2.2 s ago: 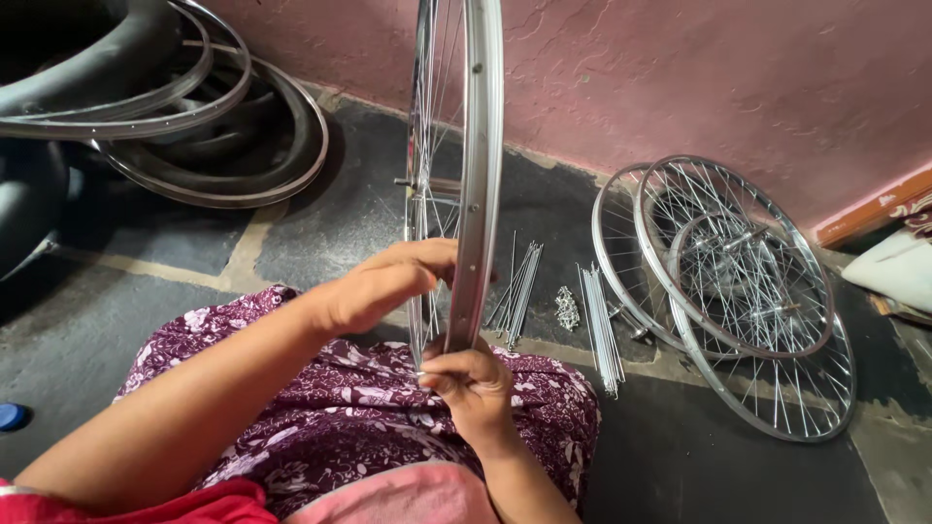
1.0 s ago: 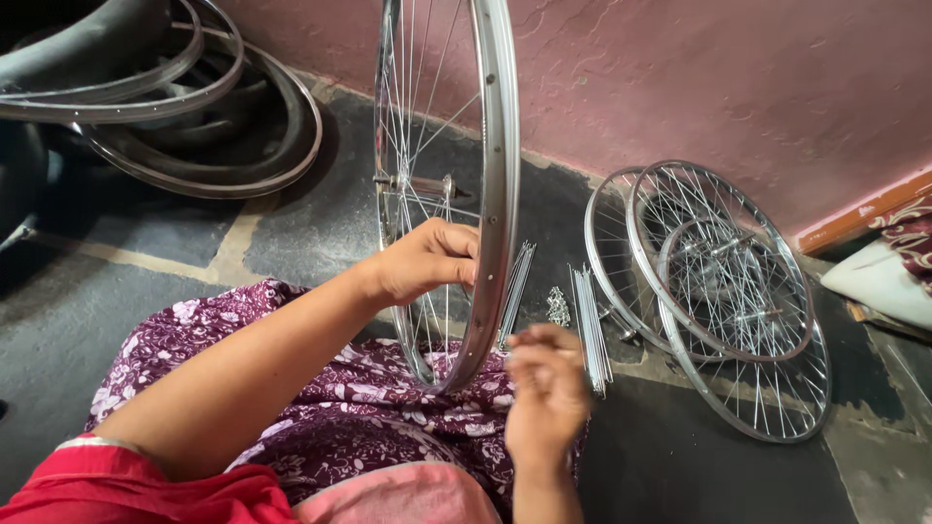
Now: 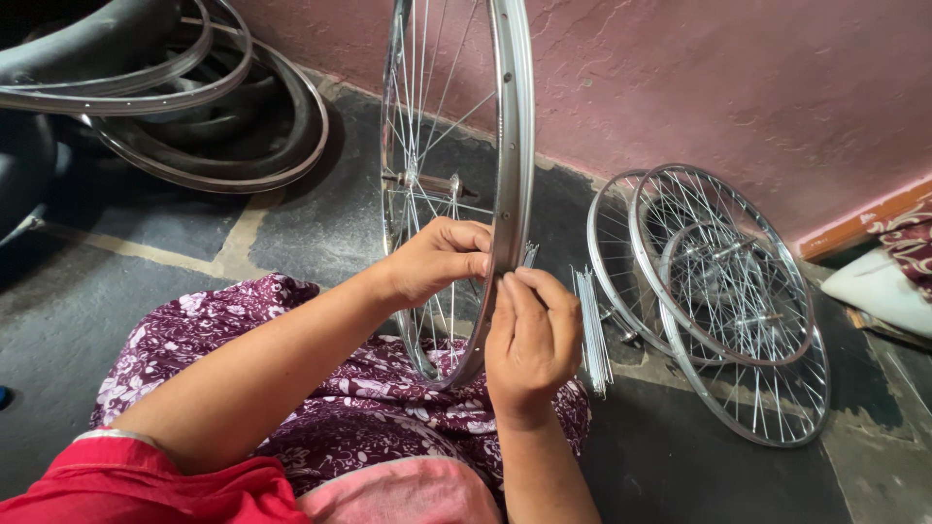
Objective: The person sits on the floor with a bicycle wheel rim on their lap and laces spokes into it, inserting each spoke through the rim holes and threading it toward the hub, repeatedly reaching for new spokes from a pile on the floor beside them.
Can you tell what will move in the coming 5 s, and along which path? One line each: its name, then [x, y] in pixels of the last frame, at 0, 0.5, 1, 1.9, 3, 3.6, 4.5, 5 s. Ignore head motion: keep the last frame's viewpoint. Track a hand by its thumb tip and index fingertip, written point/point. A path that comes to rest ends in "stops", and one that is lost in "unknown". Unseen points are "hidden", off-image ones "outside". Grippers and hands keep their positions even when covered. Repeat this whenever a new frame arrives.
partly laced bicycle wheel: [451, 186] [463, 182] [485, 186] [478, 195] [484, 203] [475, 210] [440, 209] [494, 177]
left hand: [489, 265]/[500, 267] [500, 273]/[515, 267] [521, 277]/[538, 272] [527, 292]/[543, 282] [540, 317]/[543, 304] [528, 312]/[544, 285] [357, 338]/[375, 270] [400, 298]/[370, 199]
right hand: [506, 277]/[512, 275] [520, 295]/[518, 276] [543, 323]/[553, 294] [502, 325]/[493, 318] [482, 341]/[486, 323] [466, 349]/[473, 319] [506, 333]/[511, 328] [531, 322]/[530, 323]

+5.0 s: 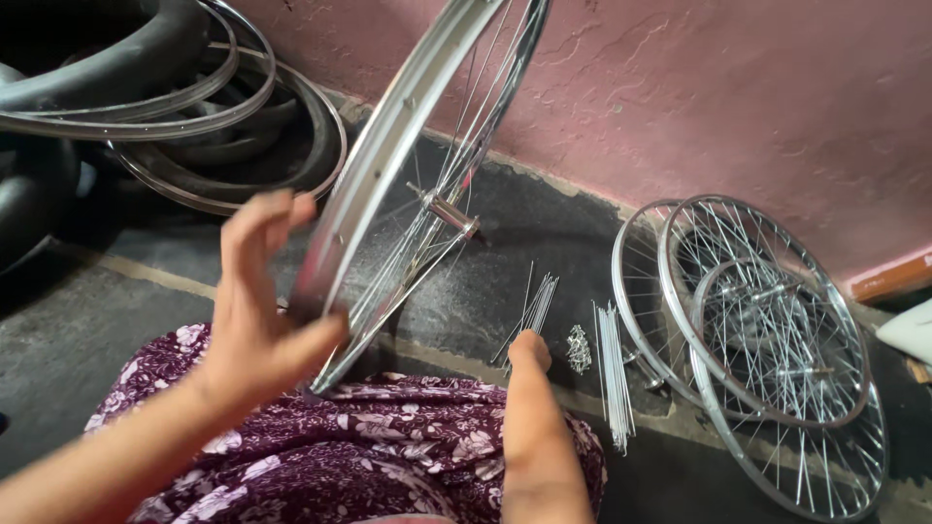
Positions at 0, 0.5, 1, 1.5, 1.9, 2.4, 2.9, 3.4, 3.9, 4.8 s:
partly laced bicycle wheel: [425, 196] [411, 190] [407, 209] [400, 196] [410, 193] [414, 202] [428, 205] [433, 208] [458, 205] [430, 206]
thin metal spoke: hidden hidden [558, 290] [568, 246] [545, 253] [548, 258] [555, 262] [556, 261] [525, 252] [408, 189]
left hand: [325, 318]/[280, 218] [295, 301]/[307, 198] [265, 310]/[278, 216] [256, 245]/[257, 166] [260, 252]/[271, 168] [265, 266]/[278, 180] [282, 264]/[297, 186] [287, 271]/[304, 190] [320, 305]/[336, 210] [353, 168]/[371, 180]
right hand: [521, 342]/[522, 343] [524, 344]/[527, 344] [557, 308]/[548, 300] [656, 308]/[628, 293] [645, 302]/[617, 292] [646, 303]/[618, 296] [656, 309]/[627, 301] [651, 305]/[624, 297] [588, 288]/[578, 277] [473, 243]/[491, 224]

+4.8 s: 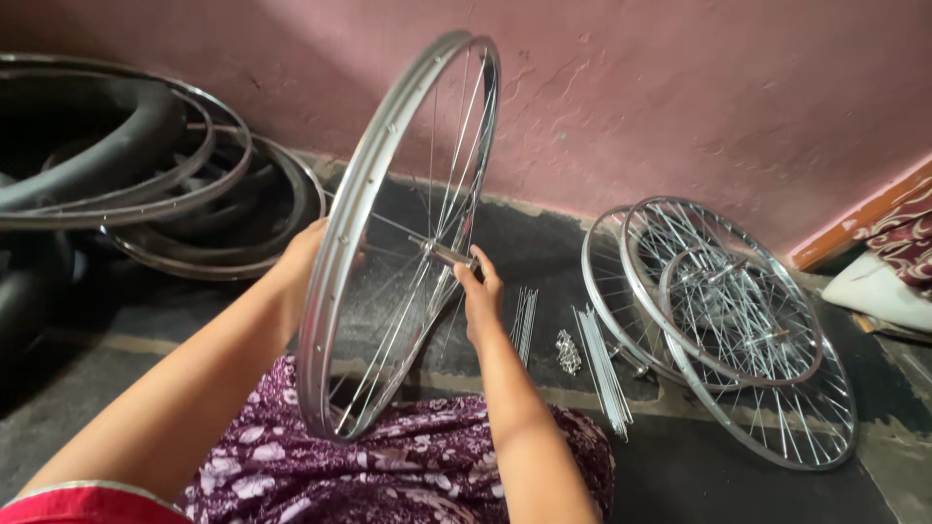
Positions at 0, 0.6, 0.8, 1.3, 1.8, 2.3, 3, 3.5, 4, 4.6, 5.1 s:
partly laced bicycle wheel: [415, 240] [419, 238] [411, 233] [419, 234] [417, 237] [438, 236] [438, 224] [437, 230] [458, 231] [484, 213] [487, 213]
thin metal spoke: [396, 227] [390, 218] [397, 195] [426, 184] [431, 178] hidden hidden hidden hidden hidden hidden
left hand: [348, 216]/[362, 224] [332, 174]/[333, 178] [349, 138]/[336, 133] [449, 123]/[388, 101] [437, 111]/[447, 114] [400, 208]/[414, 208] [349, 274]/[357, 223] [368, 323]/[398, 262] [374, 333]/[402, 260] [406, 309]/[430, 240] [417, 313]/[440, 245]
right hand: [458, 266]/[470, 247] [455, 263]/[467, 244] [451, 261]/[463, 244] [451, 259]/[462, 243] [454, 262]/[465, 244] [472, 263]/[482, 247] [483, 257]/[476, 250] [468, 272]/[472, 245] [576, 373]/[576, 363] [587, 373]/[587, 366] [588, 371]/[587, 365]

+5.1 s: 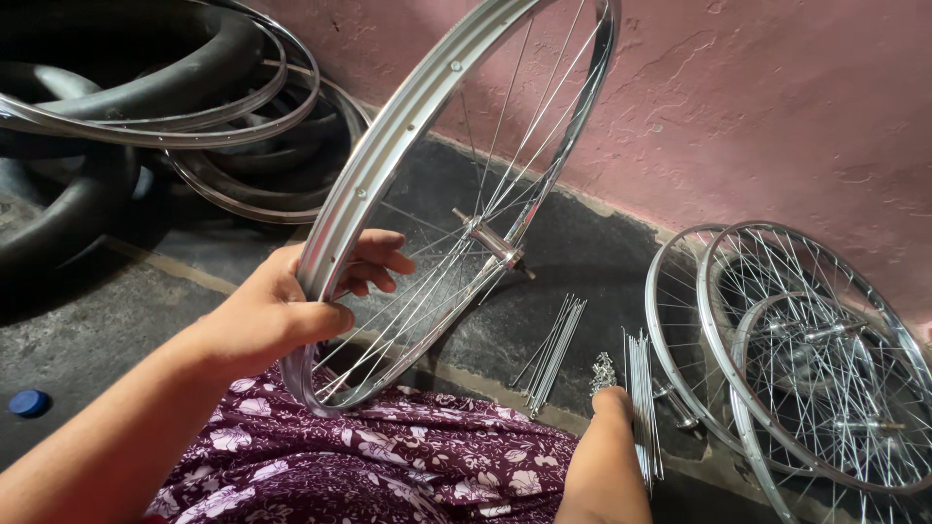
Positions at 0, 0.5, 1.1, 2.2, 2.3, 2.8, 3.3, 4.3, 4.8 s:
partly laced bicycle wheel: [466, 211] [451, 254] [355, 282] [391, 262] [391, 263] [368, 264] [347, 267] [360, 269] [365, 268]
small metal spoke nipple: hidden hidden hidden hidden hidden hidden [399, 477] [363, 419] [365, 412]
left hand: [339, 323]/[398, 240] [317, 376]/[325, 340] [353, 440]/[352, 407] [411, 393]/[426, 384] [411, 383]/[426, 373] [390, 378]/[407, 377] [379, 382]/[396, 382] [387, 379]/[401, 380] [394, 379]/[420, 376]
right hand: [603, 407]/[605, 399] [600, 375]/[603, 358] outside [339, 518]/[350, 505] [335, 523]/[346, 511] outside/[395, 518] [404, 485]/[424, 468] [370, 420]/[369, 423] [374, 441]/[359, 424]

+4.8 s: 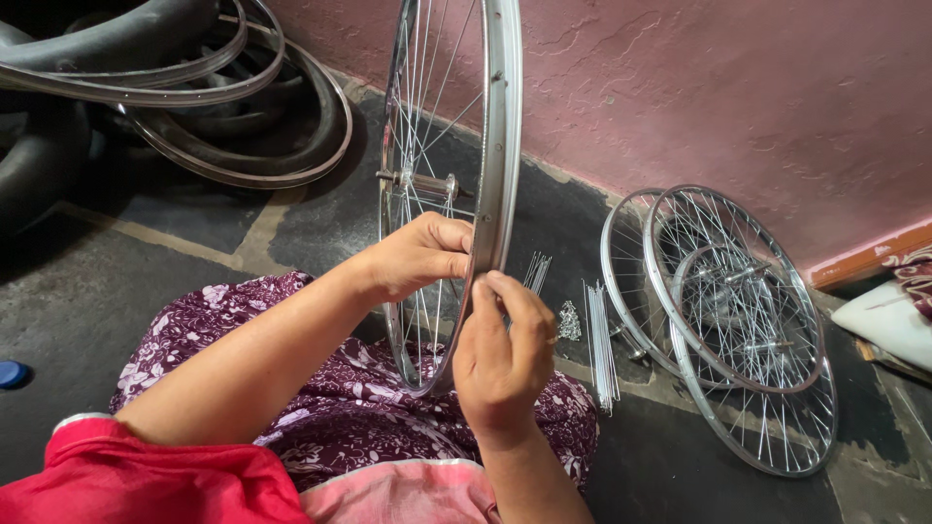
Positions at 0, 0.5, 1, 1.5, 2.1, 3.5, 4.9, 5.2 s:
partly laced bicycle wheel: [444, 186] [450, 186] [442, 184] [444, 184] [440, 182] [444, 177] [432, 181] [453, 160]
left hand: [472, 270]/[487, 270] [486, 273]/[499, 285] [471, 268]/[486, 279] [472, 269]/[485, 280] [467, 277]/[483, 270] [463, 253]/[489, 256] [360, 344]/[358, 314] [377, 251]/[344, 170]
right hand: [484, 298]/[482, 279] [476, 320]/[485, 288] [448, 350]/[489, 316] [446, 350]/[492, 319] [443, 348]/[486, 319] [424, 342]/[469, 306] [392, 385]/[380, 372] [495, 318]/[498, 314]

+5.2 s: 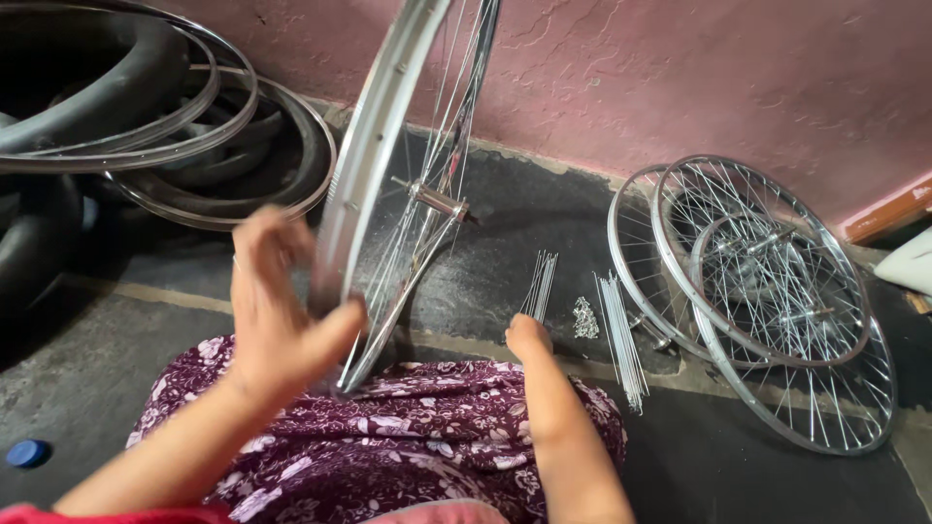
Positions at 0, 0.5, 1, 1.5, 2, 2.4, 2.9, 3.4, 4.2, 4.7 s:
partly laced bicycle wheel: [411, 192] [420, 157] [407, 176] [400, 185] [400, 186] [413, 186] [477, 189] [484, 203] [472, 205] [465, 207]
thin metal spoke: hidden hidden [534, 255] [562, 219] [541, 223] [528, 226] [527, 233] [499, 219] [422, 206] [441, 196]
left hand: [344, 302]/[288, 225] [342, 235]/[346, 158] [306, 309]/[303, 222] [273, 285]/[268, 205] [266, 260]/[263, 181] [277, 266]/[279, 184] [343, 289]/[352, 194] [380, 222]/[396, 191] [346, 194]/[353, 185] [389, 189]/[366, 170]
right hand: [506, 331]/[509, 325] [525, 311]/[526, 309] [517, 291]/[515, 280] [596, 256]/[590, 253] [629, 257]/[604, 247] [615, 253]/[597, 248] [596, 247]/[594, 243] [542, 246]/[542, 225] [532, 250]/[539, 244] [526, 252]/[535, 250]

